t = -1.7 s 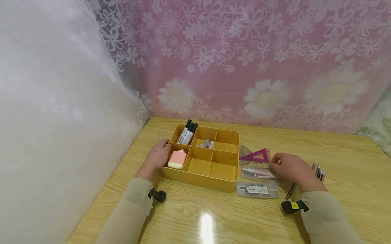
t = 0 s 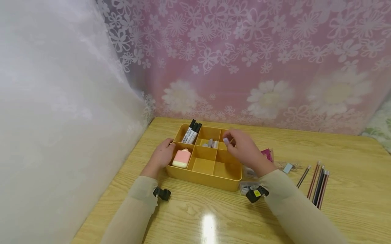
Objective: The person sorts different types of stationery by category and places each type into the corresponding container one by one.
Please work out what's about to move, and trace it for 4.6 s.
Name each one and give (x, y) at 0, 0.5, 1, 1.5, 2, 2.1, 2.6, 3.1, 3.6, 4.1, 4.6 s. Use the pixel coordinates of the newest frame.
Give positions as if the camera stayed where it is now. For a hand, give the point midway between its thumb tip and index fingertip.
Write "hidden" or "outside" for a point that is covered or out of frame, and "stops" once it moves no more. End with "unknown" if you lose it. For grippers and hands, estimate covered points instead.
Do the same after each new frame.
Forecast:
small lilac eraser: (226, 141) (215, 140) (215, 144) stops
small light blue eraser: (288, 168) (288, 168) (288, 168) (288, 168) (288, 168) (288, 168) (288, 168) (286, 169) (286, 168) (285, 168) (279, 159)
right hand: (227, 141) (217, 139) (221, 138) (224, 138) (260, 142) (270, 143) (287, 158) (287, 164) (286, 164) (286, 160) (278, 153)

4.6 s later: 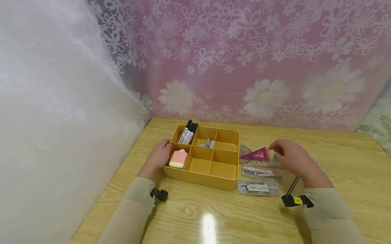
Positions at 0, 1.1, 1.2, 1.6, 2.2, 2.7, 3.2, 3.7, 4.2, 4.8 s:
small light blue eraser: (276, 158) (219, 144) (216, 143) (210, 141) (199, 142) stops
clear case with pink compass: (263, 174) (263, 174) (263, 174) (263, 174) (263, 174) (263, 174) (263, 174) (248, 173) (251, 169) (258, 160)
right hand: (275, 151) (224, 141) (221, 140) (216, 138) (230, 142) (247, 151) (247, 163) (249, 170) (251, 170) (256, 159)

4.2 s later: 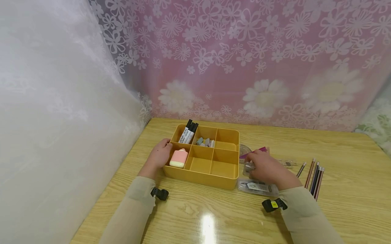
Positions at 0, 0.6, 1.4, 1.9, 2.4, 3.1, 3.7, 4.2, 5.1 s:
clear case with pink compass: (252, 167) (258, 158) (246, 147) (238, 135) (232, 136) (231, 138) (228, 136) stops
right hand: (251, 169) (255, 158) (256, 137) (248, 123) (241, 126) (241, 133) (247, 155) (259, 176) (270, 184)

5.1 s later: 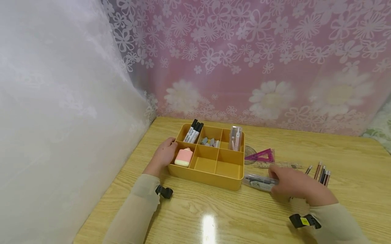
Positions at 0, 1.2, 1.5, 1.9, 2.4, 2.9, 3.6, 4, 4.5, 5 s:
clear compass case with white label: (263, 183) (250, 132) (243, 135) (238, 136) stops
right hand: (276, 186) (261, 127) (251, 126) (245, 132) (252, 136) (265, 144) (268, 155) (267, 161) (267, 163) (269, 155)

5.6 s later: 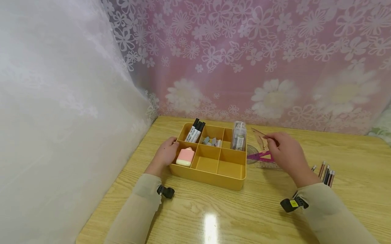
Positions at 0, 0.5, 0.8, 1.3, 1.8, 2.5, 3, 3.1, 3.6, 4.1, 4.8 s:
translucent brown set square: (260, 138) (240, 143) (223, 142) (207, 168) stops
translucent grey protractor: (252, 152) (252, 152) (252, 152) (252, 152) (252, 152) (252, 152) (251, 156) (251, 157) (252, 160) stops
magenta set square: (263, 157) (263, 157) (263, 157) (263, 157) (263, 157) (268, 154) (271, 153) (271, 153) (270, 153) (256, 166) (259, 167)
clear straight ruler: (270, 165) (270, 165) (270, 165) (270, 165) (270, 165) (270, 165) (270, 165) (270, 165) (292, 166) (295, 166) (303, 167)
right hand: (269, 138) (249, 141) (233, 145) (219, 154) (230, 152) (255, 146) (248, 157) (248, 158) (249, 160) (255, 160) (254, 163)

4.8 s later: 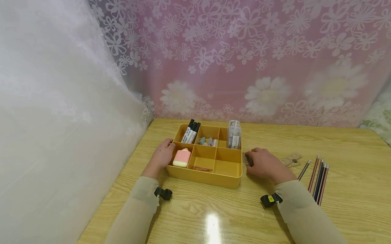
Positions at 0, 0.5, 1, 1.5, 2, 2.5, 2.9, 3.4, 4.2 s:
translucent grey protractor: (248, 159) (247, 158) (250, 152) (253, 145) (243, 138) (223, 150) (212, 153) (202, 164) (202, 164)
right hand: (249, 161) (250, 159) (253, 154) (260, 145) (252, 138) (232, 145) (220, 151) (225, 148) (257, 139)

